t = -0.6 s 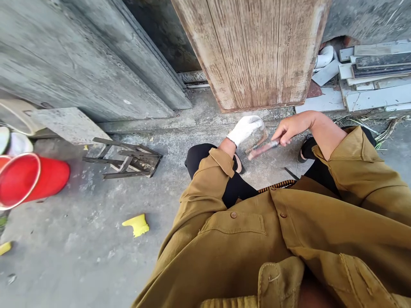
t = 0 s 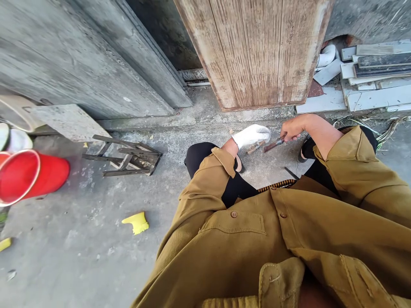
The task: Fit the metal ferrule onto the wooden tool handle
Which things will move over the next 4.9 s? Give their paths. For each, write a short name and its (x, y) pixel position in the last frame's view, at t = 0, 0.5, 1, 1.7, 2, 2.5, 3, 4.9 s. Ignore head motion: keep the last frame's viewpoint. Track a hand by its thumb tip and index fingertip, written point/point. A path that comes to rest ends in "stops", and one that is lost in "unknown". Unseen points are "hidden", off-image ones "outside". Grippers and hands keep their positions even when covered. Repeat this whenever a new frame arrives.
wooden handle with metal ferrule: (280, 141) (290, 80) (278, 148) (281, 107) (278, 142) (289, 84) (279, 142) (284, 133)
left hand: (269, 137)/(266, 140) (274, 128)/(269, 135) (269, 127)/(265, 131) (278, 135)/(270, 141) (269, 124)/(265, 130) (275, 131)/(272, 137) (268, 125)/(266, 129) (276, 135)/(270, 138)
right hand: (286, 141)/(287, 142) (285, 90)/(288, 95) (285, 148)/(286, 150) (285, 114)/(286, 115) (286, 143)/(287, 144) (282, 95)/(286, 100) (287, 142)/(287, 145) (289, 135)/(292, 135)

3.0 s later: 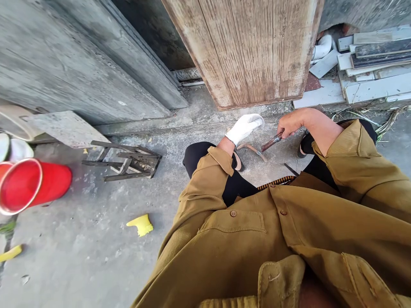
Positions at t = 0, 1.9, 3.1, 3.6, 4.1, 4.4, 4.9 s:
wooden handle with metal ferrule: (277, 139) (281, 129) hidden (277, 102) (285, 87) (291, 76) (275, 140)
bent wooden stick: (252, 148) (254, 153) (249, 147) (255, 151) (260, 151) (272, 155) (273, 163)
left hand: (264, 122)/(262, 126) (272, 131)/(267, 135) (262, 114)/(257, 123) (272, 128)/(267, 134) (268, 126)/(263, 129) (270, 126)/(267, 135) (263, 116)/(258, 125)
right hand: (284, 139)/(285, 141) (286, 131)/(289, 131) unknown

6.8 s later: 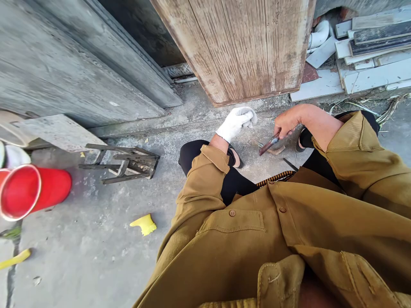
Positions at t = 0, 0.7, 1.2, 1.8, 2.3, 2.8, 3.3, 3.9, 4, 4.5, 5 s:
wooden handle with metal ferrule: (274, 140) (274, 108) (271, 84) (278, 129) (271, 84) (277, 131) (280, 76) (273, 107) (275, 83) (284, 123) (285, 86)
bent wooden stick: (273, 151) (270, 151) (269, 150) (266, 141) (266, 141) (263, 143) (259, 144) (249, 145) (249, 145) (249, 148) (252, 146)
left hand: (259, 110)/(253, 120) (266, 125)/(264, 130) (265, 116)/(261, 124) (263, 116)/(257, 124) (263, 119)/(262, 125) (264, 125)/(262, 128) (270, 124)/(268, 130) (257, 107)/(256, 115) (261, 111)/(261, 118) (265, 114)/(264, 118) (277, 118)/(278, 120)
right hand: (282, 138)/(285, 139) (279, 113)/(281, 114) (275, 96)/(275, 98) (285, 129)/(287, 130) (272, 92)/(276, 96) (282, 134)/(286, 129) (284, 85)/(286, 89) (276, 107)/(277, 108) (275, 97)/(278, 99) (294, 119)/(295, 122) (290, 96)/(289, 99)

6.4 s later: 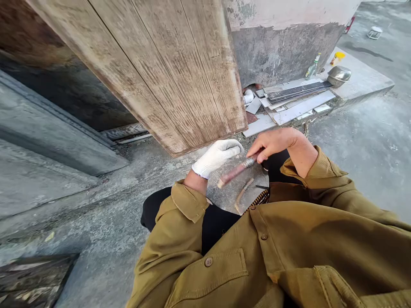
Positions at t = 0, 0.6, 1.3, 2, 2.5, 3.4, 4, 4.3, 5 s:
wooden handle with metal ferrule: hidden (236, 159) (237, 163) (217, 115) (220, 133) (214, 125) (222, 143) (214, 117) (212, 115)
bent wooden stick: (241, 195) (229, 200) (235, 191) (221, 181) (227, 162) (226, 179) (218, 173) (220, 175) (218, 177)
left hand: (241, 150)/(241, 152) (226, 157)/(226, 161) (223, 158)/(221, 162) (228, 155)/(227, 161) (220, 145)/(219, 149) (221, 151)/(221, 155) (209, 141)/(209, 146) (225, 146)/(225, 152) (227, 144)/(227, 150)

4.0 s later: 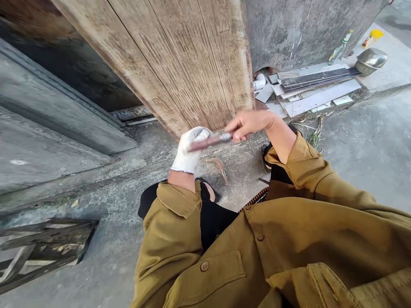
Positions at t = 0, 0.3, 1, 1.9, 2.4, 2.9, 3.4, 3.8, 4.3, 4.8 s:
wooden handle with metal ferrule: (225, 137) (218, 105) (216, 104) (239, 130) (232, 115) (235, 135) (241, 140) (237, 139) (250, 152) (231, 120)
bent wooden stick: (220, 168) (221, 170) (219, 172) (230, 170) (226, 174) (229, 178) (235, 170) (234, 179) (238, 189) (245, 186)
left hand: (211, 133)/(211, 138) (229, 140)/(229, 145) (230, 138)/(230, 144) (233, 151)/(234, 154) (236, 147)/(237, 152) (232, 144)/(233, 148) (240, 153)/(238, 158) (233, 145)/(233, 148) (234, 148)/(233, 152) (239, 149)/(238, 153)
right hand: (233, 146)/(237, 145) (222, 112)/(226, 116) (218, 112)/(226, 115) (244, 135)/(246, 135) (227, 119)/(237, 125) (241, 145)/(245, 143) (247, 142)/(247, 141) (242, 145)/(246, 144) (256, 148)/(254, 146) (235, 124)/(239, 127)

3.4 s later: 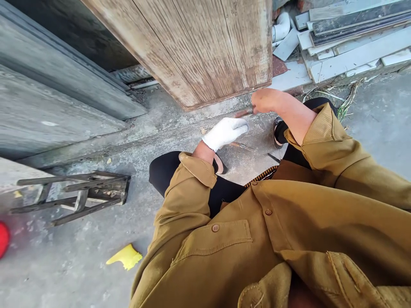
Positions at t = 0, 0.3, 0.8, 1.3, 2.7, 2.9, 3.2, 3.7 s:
wooden handle with metal ferrule: (249, 111) (243, 110) (259, 127) (238, 84) (252, 138) (238, 99) (244, 83) (243, 108)
bent wooden stick: (240, 145) (238, 155) (242, 166) (249, 164) (254, 155) (251, 154) (250, 154) (246, 152)
left hand: (246, 128)/(244, 133) (238, 117)/(239, 121) (240, 121)/(238, 125) (245, 122)/(245, 127) (226, 116)/(227, 121) (229, 113)/(229, 120) (245, 124)/(243, 132) (239, 117)/(237, 124)
right hand: (256, 115)/(257, 113) (249, 119)/(254, 118) (266, 123)/(263, 120) (243, 90)/(248, 94) (258, 136)/(262, 137) (239, 107)/(245, 111) (248, 89)/(253, 95) (247, 117)/(254, 118)

